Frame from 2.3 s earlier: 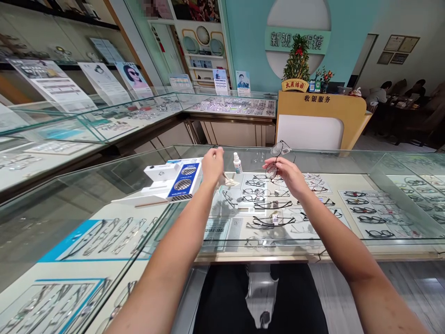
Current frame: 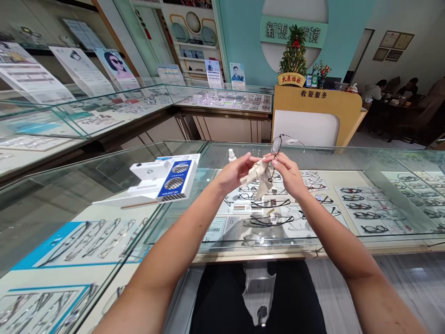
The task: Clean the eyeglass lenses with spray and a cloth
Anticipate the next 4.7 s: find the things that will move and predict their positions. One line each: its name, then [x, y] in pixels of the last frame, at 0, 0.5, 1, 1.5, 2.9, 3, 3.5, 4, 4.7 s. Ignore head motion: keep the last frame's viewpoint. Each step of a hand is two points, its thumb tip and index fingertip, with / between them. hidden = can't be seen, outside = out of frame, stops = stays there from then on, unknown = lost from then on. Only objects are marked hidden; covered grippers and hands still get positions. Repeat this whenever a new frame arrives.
beige cleaning cloth: [260, 176] [267, 185] [268, 184] [268, 181] [261, 180] [264, 180] [267, 179] [267, 179] [263, 179]
left hand: [255, 154]/[260, 163] [268, 169]/[266, 164] [268, 168]/[269, 167] [268, 168]/[269, 168] [270, 162]/[264, 171] [269, 161]/[263, 174] [278, 180]/[271, 172] [269, 164]/[267, 173] [269, 164]/[265, 172]
right hand: [271, 158]/[261, 166] [269, 159]/[257, 165] [268, 159]/[256, 163] [270, 158]/[257, 161] [266, 162]/[250, 161] [267, 162]/[252, 161] [271, 157]/[262, 163] [269, 160]/[259, 164] [267, 161]/[258, 164]

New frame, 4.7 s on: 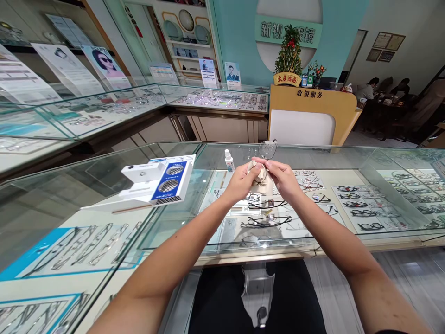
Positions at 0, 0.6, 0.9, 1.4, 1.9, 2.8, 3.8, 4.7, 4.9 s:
round thin-rimmed black eyeglasses: [266, 160] [263, 164] [262, 167] [261, 168] [262, 168] [263, 160] [271, 154] [271, 170] [271, 171]
beige cleaning cloth: [261, 179] [255, 170] [256, 172] [254, 174] [257, 174] [254, 169] hidden hidden hidden
left hand: [266, 164]/[262, 173] [248, 149]/[258, 160] [255, 156]/[261, 160] [265, 167]/[258, 166] [256, 156]/[259, 158] [251, 150]/[252, 151] [243, 167]/[241, 170] [266, 179]/[251, 155] [266, 179]/[253, 157]
right hand: [265, 161]/[255, 164] [263, 168]/[260, 175] [261, 170]/[259, 178] [259, 171]/[261, 182] [261, 168]/[261, 179] [264, 160]/[262, 172] [275, 154]/[273, 166] [269, 168]/[275, 180] [269, 170]/[275, 182]

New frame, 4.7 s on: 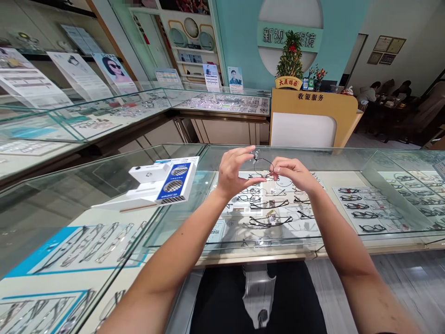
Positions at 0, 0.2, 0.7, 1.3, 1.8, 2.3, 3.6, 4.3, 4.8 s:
round thin-rimmed black eyeglasses: [272, 171] [272, 172] [272, 173] [272, 162] [282, 87] [281, 84] [279, 91] [278, 92] [276, 93]
left hand: [267, 180]/[253, 157] [267, 180]/[254, 159] [267, 180]/[253, 163] [268, 173]/[254, 154] [269, 116]/[235, 74] [262, 115]/[243, 75] [265, 117]/[246, 82] stops
right hand: [270, 169]/[275, 181] [270, 171]/[276, 183] [270, 172]/[277, 184] [284, 154]/[276, 168] [296, 114]/[315, 80] [299, 112]/[310, 81] [296, 113]/[307, 91] [295, 115]/[301, 89] [294, 118]/[297, 92]

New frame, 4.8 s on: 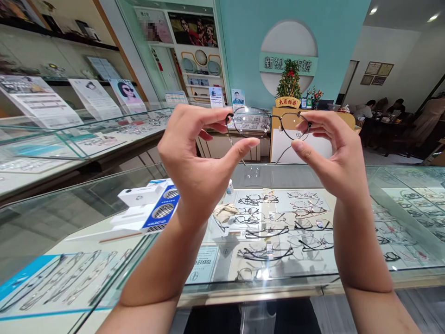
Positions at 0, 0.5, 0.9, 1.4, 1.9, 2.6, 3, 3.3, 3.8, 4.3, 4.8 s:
left hand: [263, 144]/[239, 115] [255, 140]/[238, 110] [254, 141]/[236, 107] [253, 140]/[230, 105] [262, 143]/[223, 108] [253, 141]/[225, 105] [255, 134]/[230, 110] [263, 143]/[229, 109] [249, 132]/[214, 94] [251, 132]/[219, 102] [257, 139]/[216, 101]
right hand: [292, 144]/[294, 119] [289, 139]/[300, 115] [289, 139]/[299, 109] [285, 140]/[295, 105] [291, 136]/[298, 102] [287, 137]/[299, 100] [287, 137]/[296, 112] [285, 140]/[291, 118] [311, 127]/[300, 117] [315, 123]/[305, 120] [320, 120]/[307, 119]

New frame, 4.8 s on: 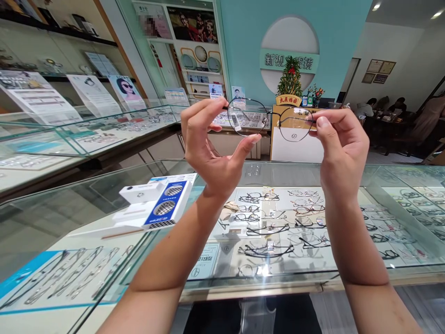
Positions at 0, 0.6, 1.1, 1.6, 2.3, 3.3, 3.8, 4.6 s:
round thin-rimmed black eyeglasses: [273, 118] [272, 118] [275, 121] [273, 117] [288, 133] [263, 195] [259, 199] [262, 192]
left hand: [259, 136]/[218, 98] [259, 133]/[224, 102] [264, 138]/[231, 101] [259, 125]/[227, 99] [260, 126]/[265, 126] [246, 181]/[244, 182] [245, 195]/[246, 196] [250, 192]/[247, 195]
right hand: [323, 117]/[309, 116] [316, 119]/[308, 119] [314, 121]/[314, 114] [311, 121]/[308, 117] [276, 147]/[271, 125] [269, 195]/[268, 198] [270, 203]/[270, 206] [274, 191]/[274, 192]

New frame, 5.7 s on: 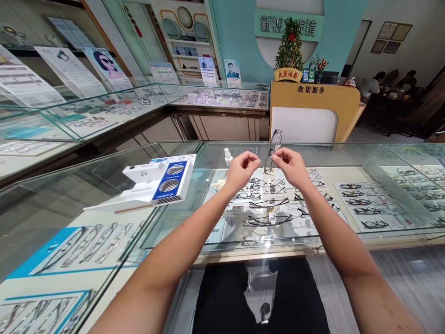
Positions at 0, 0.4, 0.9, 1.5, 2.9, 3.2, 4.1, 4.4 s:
round thin-rimmed black eyeglasses: [273, 151] [265, 158] [263, 158] [261, 155] [253, 148] [259, 153] [271, 150] [276, 147]
left hand: [262, 162]/[258, 165] [266, 162]/[261, 160] [265, 162]/[261, 161] [263, 159]/[259, 160] [255, 151]/[252, 153] [260, 157]/[256, 157] [234, 147]/[231, 148] [231, 153]/[221, 146]
right hand: [270, 153]/[275, 159] [263, 163]/[267, 166] [264, 163]/[268, 167] [288, 148]/[286, 152] [281, 164]/[277, 151] [266, 166]/[267, 155] [263, 163]/[262, 154] [269, 157]/[267, 148]

